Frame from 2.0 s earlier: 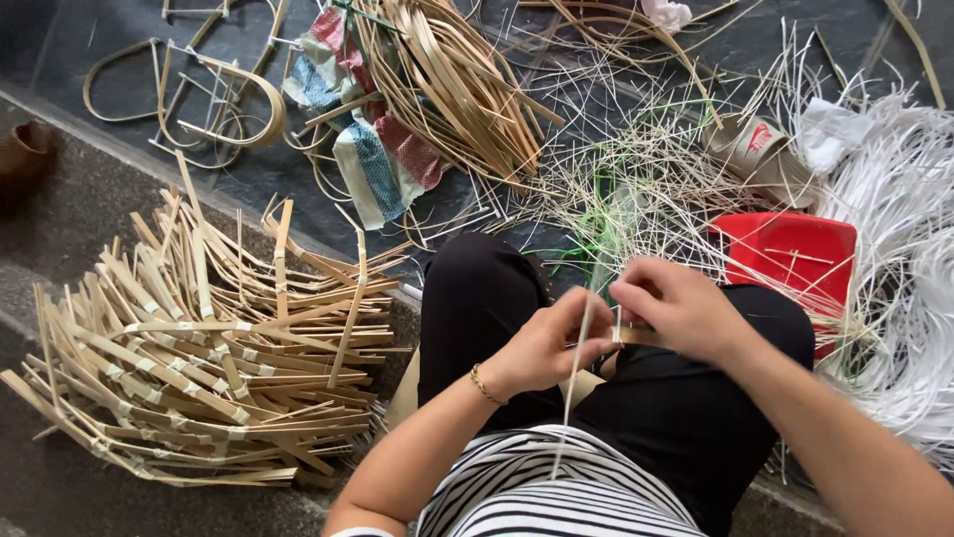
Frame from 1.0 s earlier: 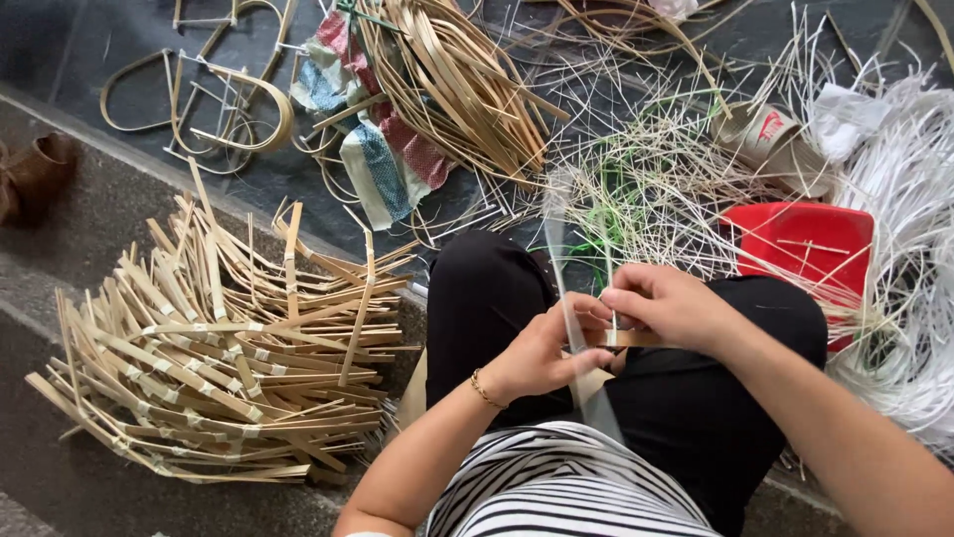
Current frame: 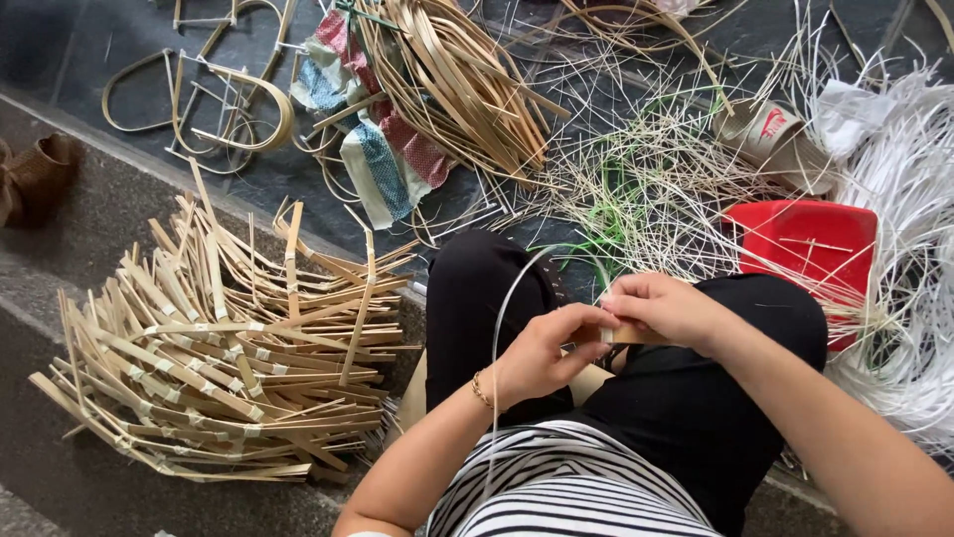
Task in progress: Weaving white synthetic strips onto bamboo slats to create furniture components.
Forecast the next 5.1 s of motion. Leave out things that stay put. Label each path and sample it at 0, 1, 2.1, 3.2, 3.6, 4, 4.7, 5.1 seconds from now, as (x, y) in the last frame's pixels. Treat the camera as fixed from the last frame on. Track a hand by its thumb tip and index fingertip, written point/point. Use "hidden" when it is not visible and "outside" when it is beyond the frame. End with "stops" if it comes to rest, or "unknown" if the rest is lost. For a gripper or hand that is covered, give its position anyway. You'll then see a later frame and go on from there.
long flat bamboo slat: (626, 334) (620, 331) (621, 313) (545, 318) (565, 318) (567, 317) (575, 315) (556, 308)
thin white synthetic strip: (525, 272) (537, 276) (596, 280) (572, 268) (645, 270) (656, 262) (614, 284) (578, 307)
left hand: (605, 353)/(611, 322) (595, 342)/(604, 319) (594, 334)/(608, 310) (568, 254)/(584, 270) (587, 268)/(604, 285) (589, 268)/(606, 287) (588, 274)/(602, 295) (555, 243)/(586, 273)
right hand: (609, 300)/(621, 320) (626, 300)/(630, 304) (599, 290)/(599, 297) (773, 266)/(761, 255) (652, 273)/(656, 267) (645, 273)/(656, 255) (601, 257)/(595, 268) (592, 306)/(589, 304)

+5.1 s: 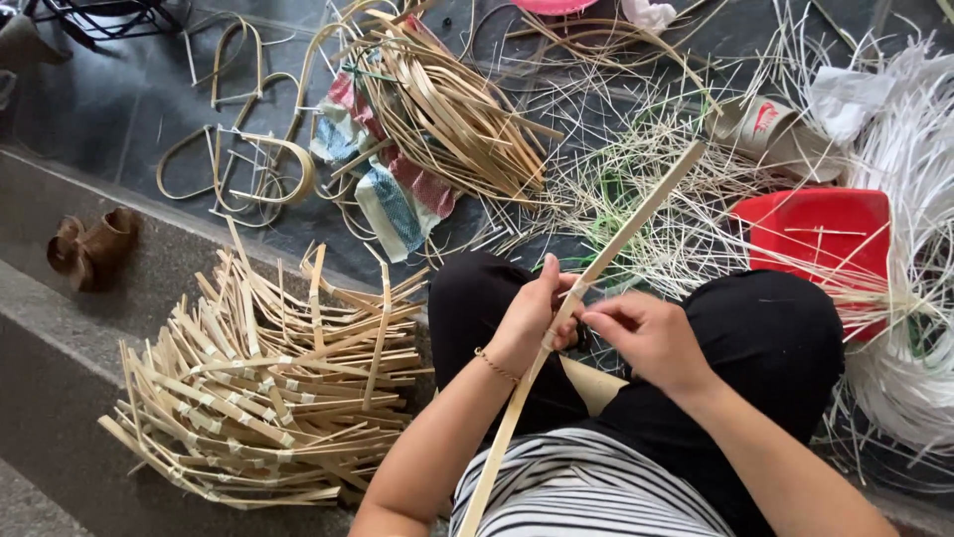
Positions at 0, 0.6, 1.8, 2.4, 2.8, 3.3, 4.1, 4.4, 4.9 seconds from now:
long flat bamboo slat: (560, 319) (555, 328) (617, 323) (630, 326) (572, 305) (604, 317) (622, 253) (611, 255) (678, 318)
thin white synthetic strip: (584, 316) (596, 396) (627, 432) (626, 437) (643, 440) (645, 411) (828, 226) (792, 362) (859, 239)
green-handled scissors: hidden hidden (755, 526) (721, 438) hidden hidden hidden hidden hidden
left hand: (550, 257)/(586, 282) (567, 261)/(583, 265) (648, 320)/(666, 295) (652, 337)/(671, 307) (620, 265)/(630, 242) (660, 300)/(669, 280) (528, 172)/(532, 175) (518, 203)/(525, 208) (578, 296)/(561, 282)
right hand: (593, 314)/(590, 312) (671, 528)/(646, 515) (756, 528)/(769, 514) (708, 451)/(704, 430) (807, 519)/(851, 511) (668, 345)/(643, 326) (768, 228)/(755, 222) (731, 278)/(725, 261) (834, 277)/(816, 266)

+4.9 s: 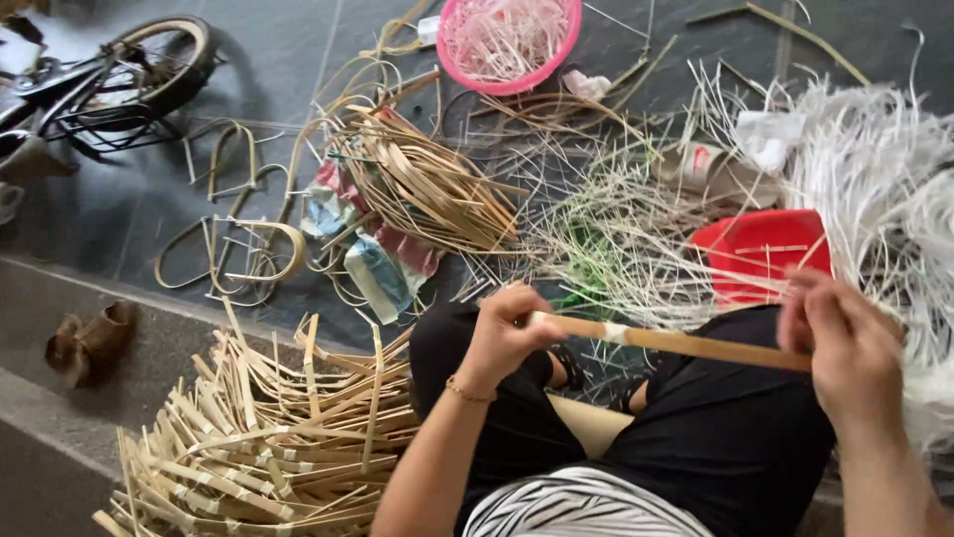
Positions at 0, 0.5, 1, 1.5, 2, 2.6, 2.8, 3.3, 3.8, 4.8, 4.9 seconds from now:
long flat bamboo slat: (663, 342) (615, 342) (605, 330) (611, 328) (615, 344) (600, 340) (615, 354) (610, 339) (610, 351) (610, 336) (610, 336)
thin white synthetic strip: (812, 254) (698, 301) (672, 430) (633, 436) (594, 313) (691, 398) (608, 294) (595, 423) (598, 321) (596, 335) (605, 421)
left hand: (566, 329)/(551, 318) (547, 335)/(551, 301) (597, 344)/(593, 324) (596, 340)/(600, 316) (590, 352)/(599, 329) (596, 351)/(596, 336) (597, 366)/(599, 334) (589, 345)/(594, 333) (590, 358)/(598, 339) (589, 350)/(599, 331) (590, 347)/(600, 331)
right hand: (799, 291)/(782, 282) (665, 309)/(670, 300) (603, 363)/(614, 364) (604, 355)/(610, 352) (601, 331)/(609, 342) (612, 342)/(606, 338) (598, 307)/(604, 323) (603, 373)/(589, 367) (597, 321)/(605, 337) (626, 333)/(629, 328) (609, 365)/(600, 354)

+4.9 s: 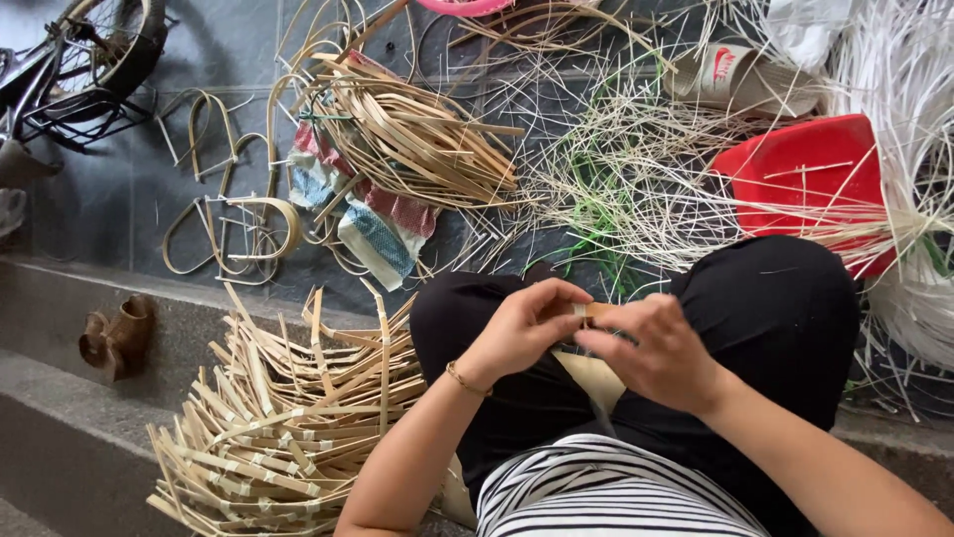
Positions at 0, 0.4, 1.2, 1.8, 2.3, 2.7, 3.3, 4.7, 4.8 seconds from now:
long flat bamboo slat: (596, 310) (586, 313) (597, 312) (601, 320) (458, 206) (544, 334) stops
thin white synthetic strip: (599, 403) (606, 389) (578, 311) (611, 254) (589, 271) (573, 284) (580, 262) (570, 273) (576, 269)
left hand: (578, 322)/(588, 303) (580, 321)/(589, 305) (574, 317)/(584, 299) (588, 335)/(587, 305) (472, 141)/(486, 128) (552, 281)/(570, 291) (542, 283)/(560, 293) stops
right hand: (596, 346)/(584, 337) (595, 349)/(585, 342) (608, 287)/(611, 283) (594, 283)/(592, 289) (603, 275)/(597, 251) (601, 288)/(596, 276) (597, 265)/(597, 254) (571, 276)/(580, 266) (574, 274)/(580, 263)

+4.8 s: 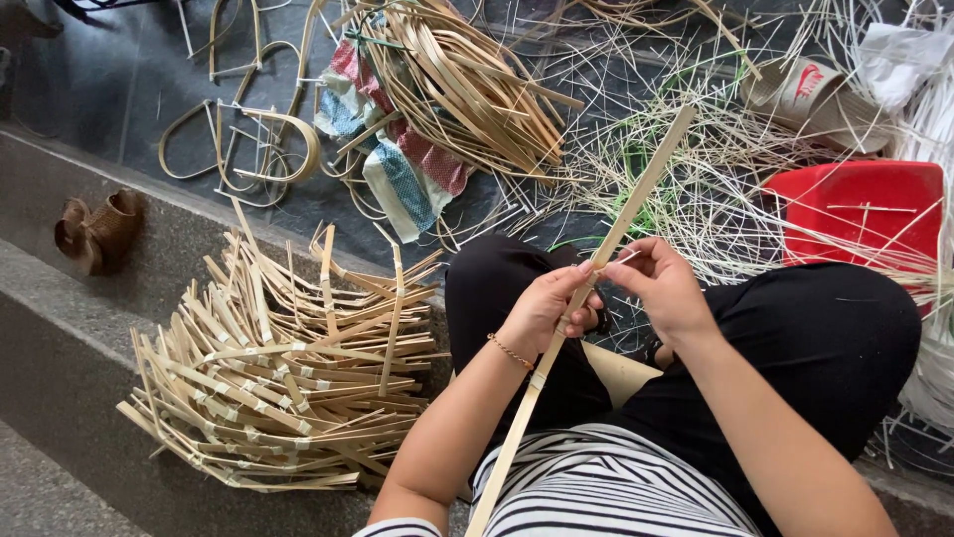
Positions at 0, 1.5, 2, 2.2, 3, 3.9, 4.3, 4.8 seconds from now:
thin white synthetic strip: (620, 261) (582, 292) (607, 253) (604, 275) (607, 267) (601, 270) (600, 271) (600, 279)
right hand: (616, 266)/(625, 256) (600, 305)/(586, 295) (634, 271)/(628, 253) (615, 278)/(598, 268) (615, 269)/(620, 264) (618, 269)/(619, 266) (610, 273)/(614, 272) (617, 278)/(616, 264)

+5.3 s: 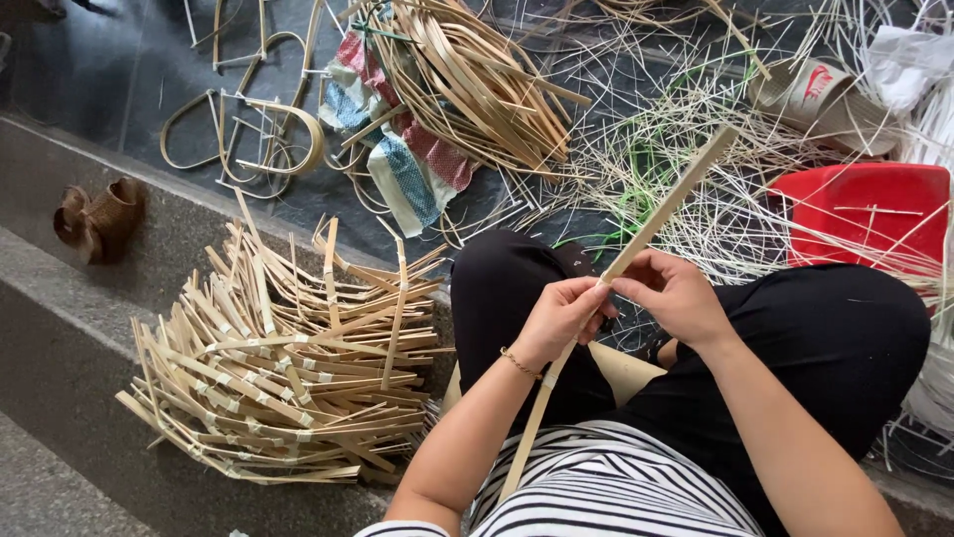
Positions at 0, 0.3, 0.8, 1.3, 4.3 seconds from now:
left hand: (604, 286)/(618, 292) (598, 284)/(597, 270) (599, 284)/(606, 278) (598, 271)/(613, 279) (495, 202)/(493, 204)
right hand: (619, 284)/(614, 271) (618, 285)/(614, 280) (617, 290)/(621, 281) (619, 287)/(626, 278) (852, 327)/(851, 310)

